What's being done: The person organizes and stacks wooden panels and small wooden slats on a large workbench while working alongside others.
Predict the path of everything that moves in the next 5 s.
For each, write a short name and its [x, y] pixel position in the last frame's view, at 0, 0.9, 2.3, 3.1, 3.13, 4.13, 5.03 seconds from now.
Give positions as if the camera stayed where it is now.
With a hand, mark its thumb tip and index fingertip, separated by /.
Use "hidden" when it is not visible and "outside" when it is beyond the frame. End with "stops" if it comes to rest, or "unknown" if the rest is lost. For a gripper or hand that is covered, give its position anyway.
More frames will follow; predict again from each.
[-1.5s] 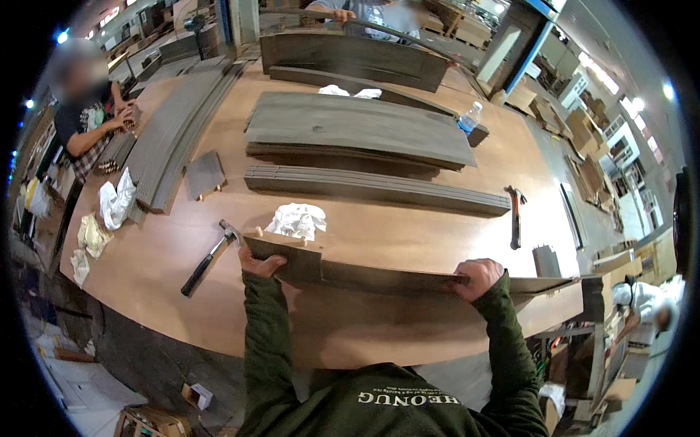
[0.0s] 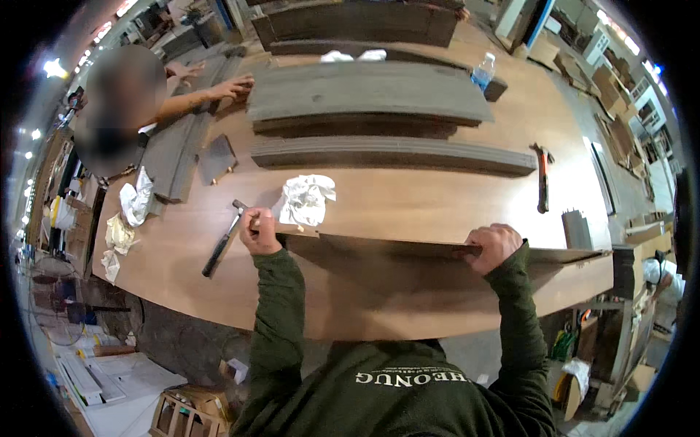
large gray wooden door panel: [427, 249] [491, 269] [541, 255] [506, 271] [501, 266] [551, 271] [455, 257]
short wide gray board with dowels: [297, 237] [343, 261] hidden hidden hidden hidden [286, 248]
long narrow gray wooden slat: [394, 160] [418, 157] [556, 202] [490, 225] [489, 225] [534, 224] [432, 215]
left hand: [265, 214]/[264, 217] [362, 166]/[357, 153] [469, 205]/[503, 163] [460, 242]/[507, 204] [466, 245]/[513, 210] [461, 257]/[513, 211] [250, 214]/[198, 188]
right hand: [470, 257]/[475, 249] [449, 279]/[459, 270] [494, 251]/[504, 234] [560, 266]/[579, 250] [586, 266]/[602, 251] [626, 232]/[625, 227] [552, 235]/[556, 235]

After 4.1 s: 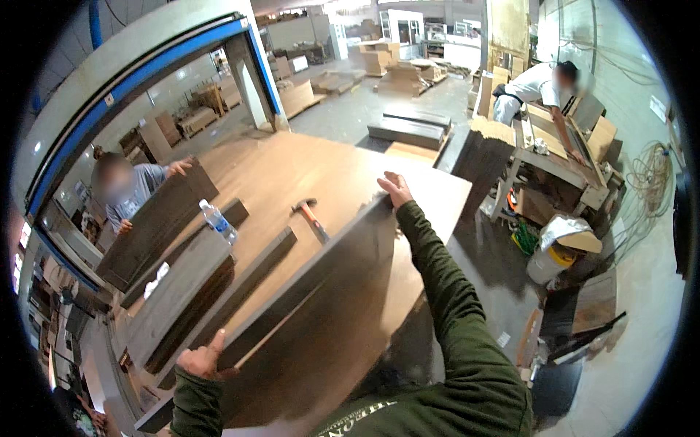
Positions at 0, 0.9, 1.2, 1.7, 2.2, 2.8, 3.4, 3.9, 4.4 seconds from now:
large gray wooden door panel: [317, 309] [242, 374] [242, 376] [240, 385] [243, 384] [237, 378] [246, 361] [246, 370] [269, 342]
short wide gray board with dowels: hidden [179, 429] [186, 422] [200, 425] [197, 428] [178, 429] [180, 416] [173, 429] [169, 411]
long narrow gray wooden slat: [290, 290] [217, 365] [220, 361] [209, 363] [218, 366] [223, 361] [236, 345] [237, 359] [253, 330]
left hand: [236, 374]/[218, 331] [165, 423]/[139, 425] [190, 408]/[162, 406] [191, 409]/[169, 408] [192, 417]/[174, 408] [173, 426]/[160, 415] [153, 384]/[143, 378] [206, 405]/[194, 388] [243, 361]/[217, 336]
right hand: [385, 170]/[388, 163] [287, 292]/[309, 277] [234, 378]/[224, 353] [225, 371]/[219, 350] [236, 369]/[230, 346] [233, 372]/[231, 353] [225, 376]/[224, 357] [285, 330]/[274, 316] [262, 334]/[258, 317]

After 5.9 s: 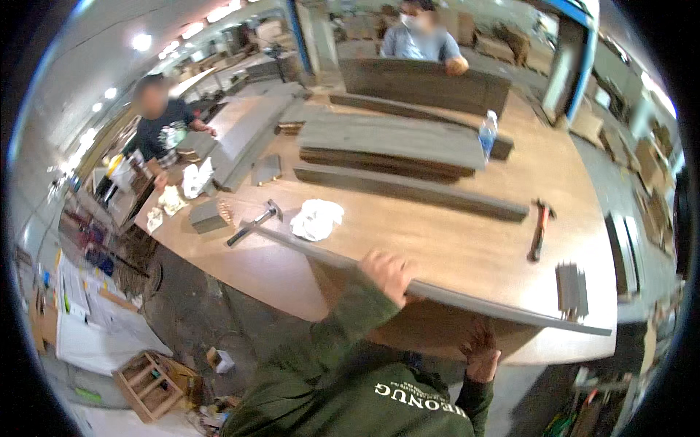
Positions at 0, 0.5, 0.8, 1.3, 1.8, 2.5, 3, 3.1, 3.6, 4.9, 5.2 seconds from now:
large gray wooden door panel: [416, 297] [411, 342] [431, 337] [403, 294] [446, 307] [465, 304] [461, 308] [456, 308] [450, 319] [424, 304] [406, 286]
short wide gray board with dowels: hidden [295, 294] [293, 267] [267, 248] [250, 248] [275, 250] hidden hidden hidden [270, 251] [247, 244]
long narrow gray wooden slat: [416, 287] [428, 304] [442, 299] [410, 268] [448, 290] [467, 280] [469, 282] [463, 282] [461, 294] [429, 282] [413, 266]
left hand: [415, 295]/[410, 269] [393, 316]/[399, 282] [404, 309]/[407, 272] [401, 283]/[378, 251] [372, 289]/[368, 260] [432, 297]/[422, 261] [465, 316]/[447, 282] [463, 313]/[447, 281] [472, 319]/[467, 296] [512, 312]/[504, 291] [499, 305]/[504, 282]
right hand: [501, 350]/[490, 330] [455, 394]/[451, 384] [441, 387]/[450, 376] [461, 346]/[462, 338] [580, 322]/[583, 316] [523, 318]/[530, 314] [506, 328]/[528, 317] [506, 327]/[528, 313] [505, 326]/[519, 314] [536, 328]/[562, 309] [566, 324]/[591, 312]

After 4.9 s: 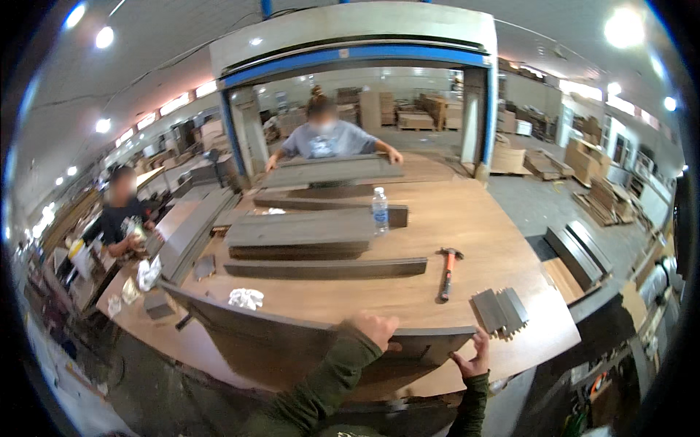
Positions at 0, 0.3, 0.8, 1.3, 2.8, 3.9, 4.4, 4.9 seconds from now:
large gray wooden door panel: [312, 347] [293, 334] [261, 331] [238, 324] [277, 326] [282, 315] [294, 316] [269, 369]
short wide gray board with dowels: [191, 308] [179, 305] [174, 305] [183, 303] [222, 311] [212, 297] [233, 298] [206, 342]
long narrow gray wooden slat: [312, 330] [296, 319] [260, 316] [239, 306] [285, 303] [286, 287] [300, 289] [258, 390]
crumpled white cloth: [245, 298] [245, 298] [245, 298] [245, 298] [201, 289] [232, 323] [248, 336] [158, 318]
left hand: [400, 344]/[384, 328] [380, 340]/[375, 319] [201, 315]/[178, 293] [180, 288]/[184, 280] [210, 306]/[204, 299] [247, 339]/[241, 331] [238, 338]/[233, 328] [169, 329]/[165, 322]
right hand: [449, 354]/[473, 330] [454, 338]/[483, 319] [283, 336]/[304, 315] [236, 317]/[253, 302] [281, 317]/[304, 302] [266, 299]/[284, 279] [275, 303]/[290, 282] [268, 391]/[266, 374]

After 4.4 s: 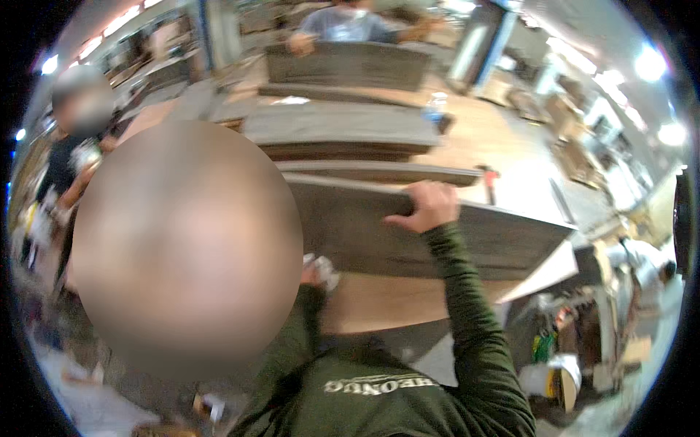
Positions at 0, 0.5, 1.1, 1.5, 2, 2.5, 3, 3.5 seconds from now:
large gray wooden door panel: [421, 235] [391, 314] [404, 303] [410, 307] [406, 306] [403, 305] [406, 297] [418, 297]
short wide gray board with dowels: [310, 224] [266, 299] [298, 274] [291, 277] [290, 276] [290, 275] [288, 281] [296, 268]
long narrow gray wooden slat: [427, 201] [383, 338] [400, 343] [417, 350] [413, 346] [410, 342] [414, 342] [423, 340]
crumpled white cloth: [320, 270] [172, 294] [321, 311] [289, 259] [320, 259] [255, 237] [236, 211] [236, 211]
left hand: [277, 273]/[266, 261] [179, 293]/[169, 284] [314, 326]/[316, 309] [291, 275]/[290, 255] [317, 275]/[313, 253] [248, 244]/[240, 225] [253, 252]/[241, 236] [293, 266]/[280, 252]
right hand: [385, 221]/[408, 193] [398, 335]/[382, 315] [368, 339]/[364, 315] [393, 343]/[394, 315] unknown

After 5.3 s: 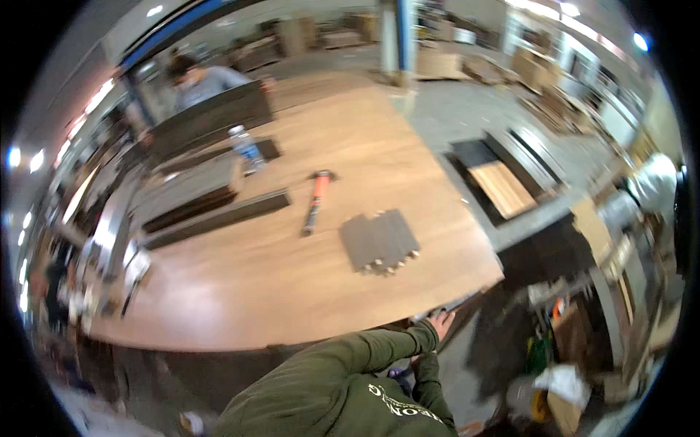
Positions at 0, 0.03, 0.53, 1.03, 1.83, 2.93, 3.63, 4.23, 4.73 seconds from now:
large gray wooden door panel: [457, 304] [456, 306] [435, 339] [435, 339] [435, 339] [435, 339] [435, 339] [435, 339] hidden
stack of short gray doweled slats: [110, 295] [110, 295] [110, 295] [110, 295] [110, 295] [114, 287] [176, 296] [187, 296] [317, 264]
left hand: [439, 331]/[446, 316] [433, 332]/[441, 316] [333, 400]/[330, 389] [276, 426]/[275, 422] [179, 376]/[180, 373] [115, 297]/[111, 278] [190, 317]/[198, 300] [175, 301]/[165, 273] [199, 317]/[191, 291]
right hand: [429, 338]/[420, 333] [428, 334]/[418, 331] [407, 362]/[409, 369] [307, 373]/[315, 373] [166, 331]/[174, 331] [169, 317]/[175, 321] [171, 323]/[179, 296] [193, 321]/[204, 297] [313, 291]/[343, 275]

